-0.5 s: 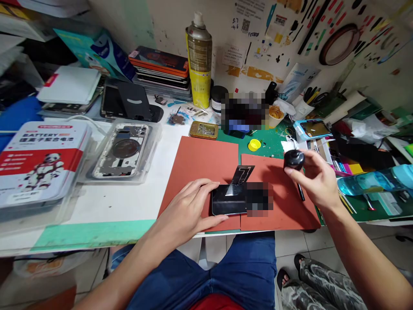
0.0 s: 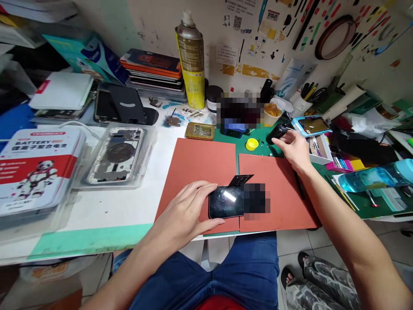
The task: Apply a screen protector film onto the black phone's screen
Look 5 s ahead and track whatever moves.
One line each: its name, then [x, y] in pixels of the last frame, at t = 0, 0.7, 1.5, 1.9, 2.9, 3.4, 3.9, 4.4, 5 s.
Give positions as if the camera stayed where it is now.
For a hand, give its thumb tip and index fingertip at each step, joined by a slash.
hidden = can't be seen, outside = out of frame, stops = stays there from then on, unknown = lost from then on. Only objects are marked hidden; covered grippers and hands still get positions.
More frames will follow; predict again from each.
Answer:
thin metal pry card: [239, 182] [238, 182] [252, 182] [262, 179] [263, 175] stops
black squeeze bottle with needle tip: [279, 132] [277, 132] [277, 132] [277, 132] [295, 143] [288, 186] [285, 185] [307, 156] [276, 129]
left hand: [222, 219]/[219, 188] [226, 219]/[227, 187] [225, 217]/[226, 188] [228, 214]/[225, 188] [229, 211]/[224, 185] [230, 212]/[225, 185] [230, 212]/[225, 185] [230, 212]/[226, 186] [230, 213]/[228, 187]
right hand: [275, 139]/[281, 135] [240, 182]/[235, 188] [257, 182]/[251, 188] [273, 181]/[266, 171] [290, 151]/[295, 137] [293, 194]/[287, 176] [294, 192]/[283, 178] [298, 166]/[306, 150] [283, 150]/[282, 143]

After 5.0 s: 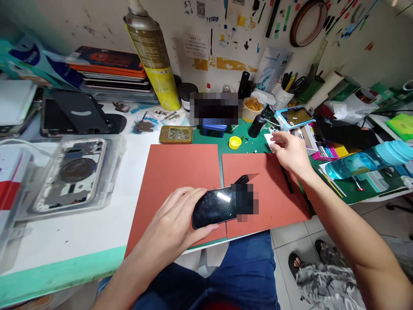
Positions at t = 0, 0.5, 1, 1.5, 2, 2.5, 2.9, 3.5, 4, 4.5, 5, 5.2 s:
thin metal pry card: [245, 180] [239, 184] [237, 185] [228, 186] [235, 186] [241, 183] [234, 187] [214, 190] [207, 192] [205, 185] stops
black squeeze bottle with needle tip: [259, 123] [259, 123] [259, 123] [259, 123] [259, 123] [259, 123] [259, 123] [259, 123] [259, 123] [259, 123] [266, 133] [247, 179]
left hand: [214, 220]/[209, 194] [215, 222]/[210, 194] [216, 222]/[210, 194] [217, 224]/[211, 194] [214, 222]/[209, 190] [215, 226]/[206, 188] [210, 223]/[197, 196] [209, 223]/[196, 197] [208, 225]/[197, 194] [204, 225]/[194, 206] [205, 223]/[191, 215] [206, 222]/[189, 215]
right hand: [267, 145]/[265, 138] [243, 182]/[237, 187] [243, 183]/[238, 188] [231, 185]/[227, 189] [241, 182]/[237, 188] [243, 184]/[240, 184] [238, 185]/[235, 190] [220, 188]/[217, 194] [210, 189]/[209, 195] [246, 152]/[246, 145] [255, 140]/[262, 125] [255, 182]/[241, 169]

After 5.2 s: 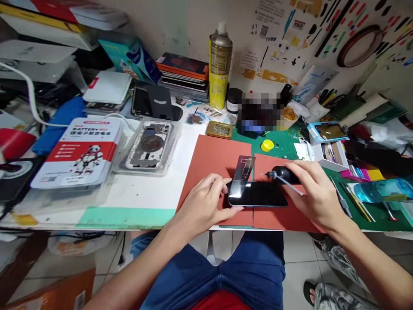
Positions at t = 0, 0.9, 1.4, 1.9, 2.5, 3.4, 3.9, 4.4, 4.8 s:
thin metal pry card: [243, 174] [243, 174] [243, 174] [243, 174] [242, 178] [246, 179] [253, 180] [252, 179] [259, 181]
black squeeze bottle with needle tip: [285, 176] [266, 179] [319, 147] [290, 131] stops
left hand: [238, 206]/[227, 196] [239, 208]/[228, 195] [234, 206]/[230, 192] [236, 212]/[230, 195] [238, 214]/[232, 192] [239, 212]/[232, 189] [238, 213]/[231, 191] [241, 212]/[238, 184] [239, 213]/[238, 183]
right hand: [288, 181]/[282, 165] [275, 183]/[259, 174] [307, 151]/[315, 141] [290, 145]/[293, 145] [243, 179]/[240, 183] [243, 179]/[241, 184] [251, 179]/[246, 184] [248, 178]/[245, 184] [259, 180]/[253, 185]

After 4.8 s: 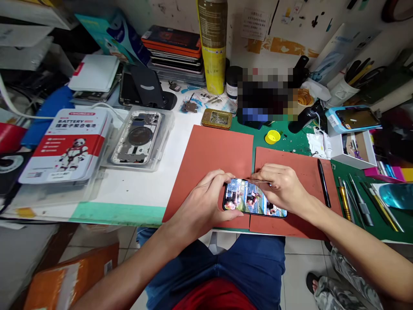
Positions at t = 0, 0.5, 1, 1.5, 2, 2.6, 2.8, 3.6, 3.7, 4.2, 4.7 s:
thin metal pry card: [258, 181] [281, 183] [286, 179] [287, 179] [284, 182] [270, 176] [271, 170] [267, 179] [267, 180] [255, 179] [260, 168]
right hand: [258, 179]/[252, 185] [277, 182]/[273, 187] [295, 184]/[288, 173] [298, 183]/[287, 175] [284, 181]/[276, 186] [266, 181]/[263, 183] [265, 179]/[265, 183] [269, 180]/[262, 184] [270, 181]/[261, 185] [257, 179]/[252, 183] [251, 177]/[253, 179]

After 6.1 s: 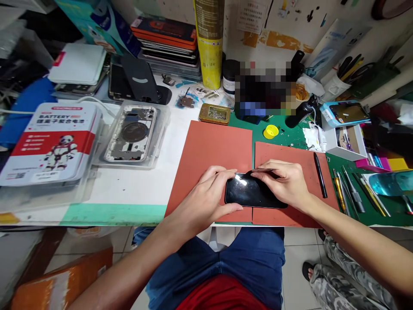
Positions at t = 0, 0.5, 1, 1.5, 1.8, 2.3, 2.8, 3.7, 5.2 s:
black smartphone: [256, 190] [256, 190] [256, 191] [256, 191] [256, 191] [247, 190] [223, 183] [234, 184] [243, 199]
thin metal pry card: [257, 172] [259, 173] [257, 171] [306, 158] [300, 164] [301, 167] [301, 167] [302, 172] [295, 201]
left hand: [239, 206]/[239, 177] [239, 207]/[239, 176] [239, 206]/[237, 174] [215, 184]/[215, 175] [180, 190]/[186, 190] [217, 217]/[213, 195] [235, 192]/[222, 161] [228, 193]/[247, 171] [235, 210]/[240, 179]
right hand: [257, 172]/[251, 175] [256, 173]/[251, 176] [260, 170]/[254, 173] [296, 165]/[296, 161] [289, 178]/[295, 168] [259, 206]/[260, 171] [249, 215]/[241, 201] [293, 174]/[291, 176] [283, 206]/[281, 210]

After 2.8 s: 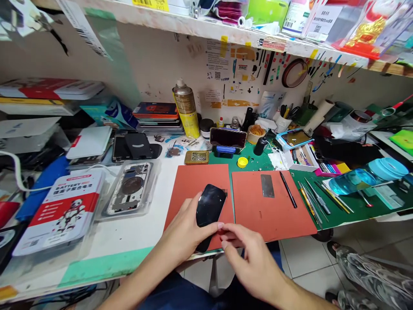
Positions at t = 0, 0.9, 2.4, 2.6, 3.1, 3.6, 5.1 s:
black smartphone: [209, 214] [219, 213] [227, 224] [226, 224] [227, 226] [226, 225] [225, 223]
thin metal pry card: [267, 186] [268, 191] [268, 216] [267, 217] [263, 214] [261, 210] [260, 212]
left hand: [218, 219]/[206, 195] [214, 222]/[227, 199] [221, 236]/[221, 207] [221, 237]/[220, 207] [220, 237]/[223, 207] [219, 236]/[222, 205] [222, 235]/[222, 203]
right hand: [229, 236]/[222, 226] [261, 193]/[264, 195] [261, 223]/[259, 227] [260, 222]/[259, 227] [257, 217]/[253, 219] [256, 213]/[252, 215] [252, 212]/[254, 216]

